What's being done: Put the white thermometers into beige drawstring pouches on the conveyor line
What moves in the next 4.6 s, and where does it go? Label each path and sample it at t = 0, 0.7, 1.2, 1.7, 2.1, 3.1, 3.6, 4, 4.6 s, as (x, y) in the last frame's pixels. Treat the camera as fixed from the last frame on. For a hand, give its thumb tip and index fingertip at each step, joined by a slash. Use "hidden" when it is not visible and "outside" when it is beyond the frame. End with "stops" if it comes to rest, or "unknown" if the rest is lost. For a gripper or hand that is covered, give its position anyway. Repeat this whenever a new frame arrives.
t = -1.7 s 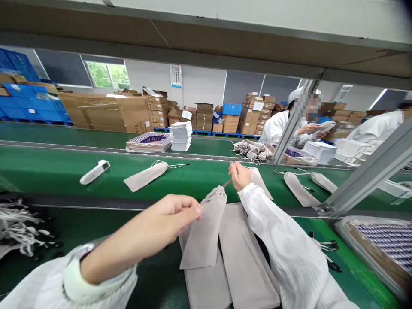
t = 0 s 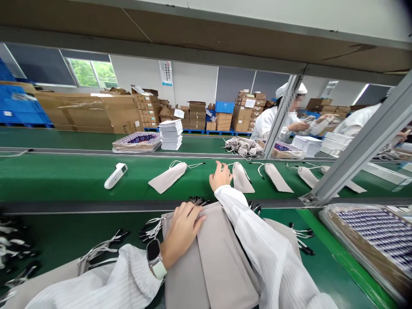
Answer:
white thermometer: (116, 176) (116, 176) (116, 176) (135, 170) (205, 164) hidden hidden hidden hidden
beige drawstring pouch: (225, 257) (225, 257) (225, 257) (225, 257) (212, 251) (153, 245) (189, 211) hidden (221, 181)
left hand: (203, 217)/(204, 212) (205, 219)/(205, 221) unknown
right hand: (214, 176)/(217, 162) (200, 178)/(199, 171) (135, 198)/(134, 191) (153, 171)/(153, 164) (204, 154)/(216, 134) (186, 176)/(181, 200) (224, 153)/(219, 161) (189, 239)/(169, 218) (227, 176)/(231, 168)

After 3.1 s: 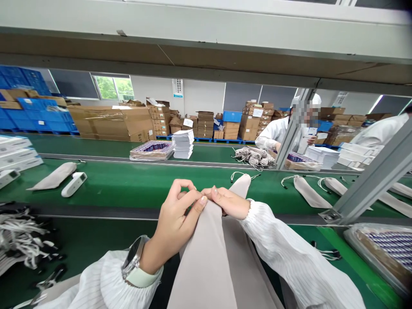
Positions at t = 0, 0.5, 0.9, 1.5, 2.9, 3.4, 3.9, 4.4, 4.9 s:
beige drawstring pouch: (203, 257) (220, 224) (192, 278) (235, 192) (320, 194) stops
white thermometer: (74, 184) (74, 184) (74, 184) (74, 184) (74, 184) (74, 184) (142, 176) (222, 194) hidden
beige drawstring pouch: (243, 268) (243, 268) (243, 268) (243, 268) (229, 278) (203, 286) (216, 286) (235, 286) (203, 254)
left hand: (202, 199)/(205, 203) (219, 240)/(209, 269) (202, 211)/(211, 237) (246, 292)/(257, 277) (216, 228)/(217, 234) (221, 230)/(226, 217) unknown
right hand: (210, 188)/(201, 211) (241, 165)/(235, 172) (216, 252)/(193, 229) (240, 187)/(244, 178) (216, 225)/(220, 229) (146, 208)/(145, 198) (166, 180)/(168, 171) (219, 194)/(223, 166) (204, 189)/(204, 208)

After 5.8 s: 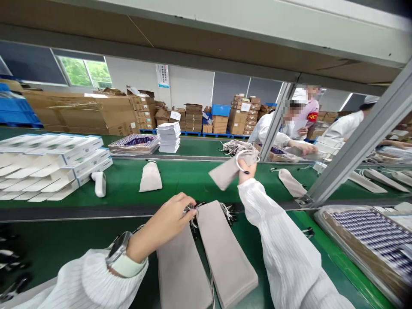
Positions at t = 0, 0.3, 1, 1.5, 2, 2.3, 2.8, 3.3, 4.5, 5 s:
beige drawstring pouch: (229, 170) (231, 183) (238, 186) (238, 186) (238, 186) (238, 186) (238, 186) (238, 186) hidden hidden
white thermometer: (99, 183) (99, 183) (99, 183) (99, 183) (135, 180) (173, 160) (203, 174) (192, 194) hidden hidden
beige drawstring pouch: (225, 253) (225, 253) (222, 257) (191, 252) (190, 251) (194, 253) (211, 250) (206, 248) (222, 177) (240, 179)
left hand: (192, 211)/(194, 208) (198, 213)/(199, 202) (200, 218)/(202, 219) (196, 208)/(198, 219) (204, 225)/(213, 221) (197, 215)/(203, 218) (199, 216)/(204, 223) (191, 205)/(197, 209) (158, 196)/(166, 197) unknown
right hand: (233, 161)/(238, 155) (230, 180)/(233, 172) (207, 217)/(206, 210) (195, 184)/(196, 187) (156, 192)/(151, 188) (189, 172)/(193, 159) (193, 180)/(197, 170) (191, 188)/(194, 195) (226, 159)/(231, 155) (231, 183)/(236, 178)

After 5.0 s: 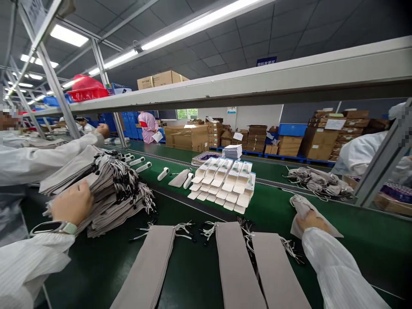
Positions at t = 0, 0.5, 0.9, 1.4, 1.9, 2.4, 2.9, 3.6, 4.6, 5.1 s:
beige drawstring pouch: (310, 215) (411, 263) stops
bunch of beige drawstring pouches: (113, 163) (153, 138) (244, 254) (251, 274) (250, 285) (247, 291) (251, 305) (321, 308) outside outside
right hand: (296, 217)/(305, 213) (265, 193)/(258, 190) (228, 217)/(229, 213) (238, 231)/(241, 209) (234, 243)/(231, 222) (240, 239)/(231, 232) (247, 254)/(240, 242) (319, 242)/(297, 223) unknown

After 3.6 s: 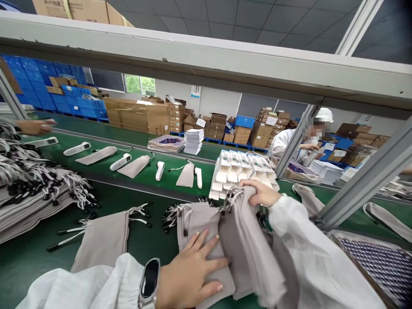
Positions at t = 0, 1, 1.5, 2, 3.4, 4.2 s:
bunch of beige drawstring pouches: (250, 245) (270, 246) (280, 246) (273, 251) (250, 244) (250, 244)
white thermometer: (198, 178) (198, 178) (198, 178) (198, 178) (243, 170) hidden
beige drawstring pouch: hidden hidden hidden hidden (246, 240) (226, 214)
left hand: (222, 294)/(235, 265) outside/(211, 279) (225, 216)/(224, 217) (223, 210)/(224, 206) (230, 218)/(228, 220) (221, 187)/(219, 194)

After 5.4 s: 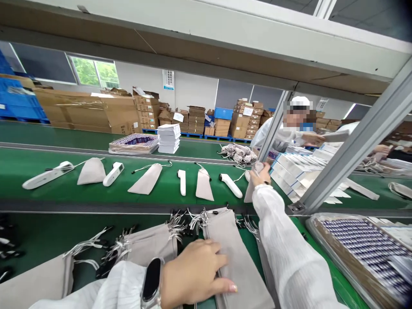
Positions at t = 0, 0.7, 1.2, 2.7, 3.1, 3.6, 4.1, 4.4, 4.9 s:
beige drawstring pouch: (254, 182) (272, 186) (272, 186) (272, 186) (272, 186) hidden hidden hidden hidden
white thermometer: (230, 185) (234, 165) (218, 179) hidden hidden hidden hidden hidden hidden
beige drawstring pouch: (237, 256) (225, 264) (223, 258) (242, 183) (270, 192) stops
white thermometer: (182, 182) (182, 182) (182, 182) (182, 182) (232, 166) (223, 177) (223, 177) (222, 177) (218, 191)
beige drawstring pouch: hidden hidden hidden (224, 268) (224, 268) (218, 285) stops
left hand: (238, 295)/(228, 272) (212, 228)/(212, 232) (212, 209)/(204, 219) (228, 304)/(223, 292) (209, 234)/(214, 234) (198, 234)/(205, 235) (200, 233)/(205, 235) (200, 233)/(203, 232) (217, 230)/(209, 239)
right hand: (252, 171)/(265, 164) (232, 161)/(232, 161) (218, 167)/(220, 159) (233, 183)/(238, 182) (234, 168)/(234, 170) (219, 177)/(226, 159) (219, 176)/(226, 156) (217, 176)/(226, 160) (216, 175)/(222, 158)

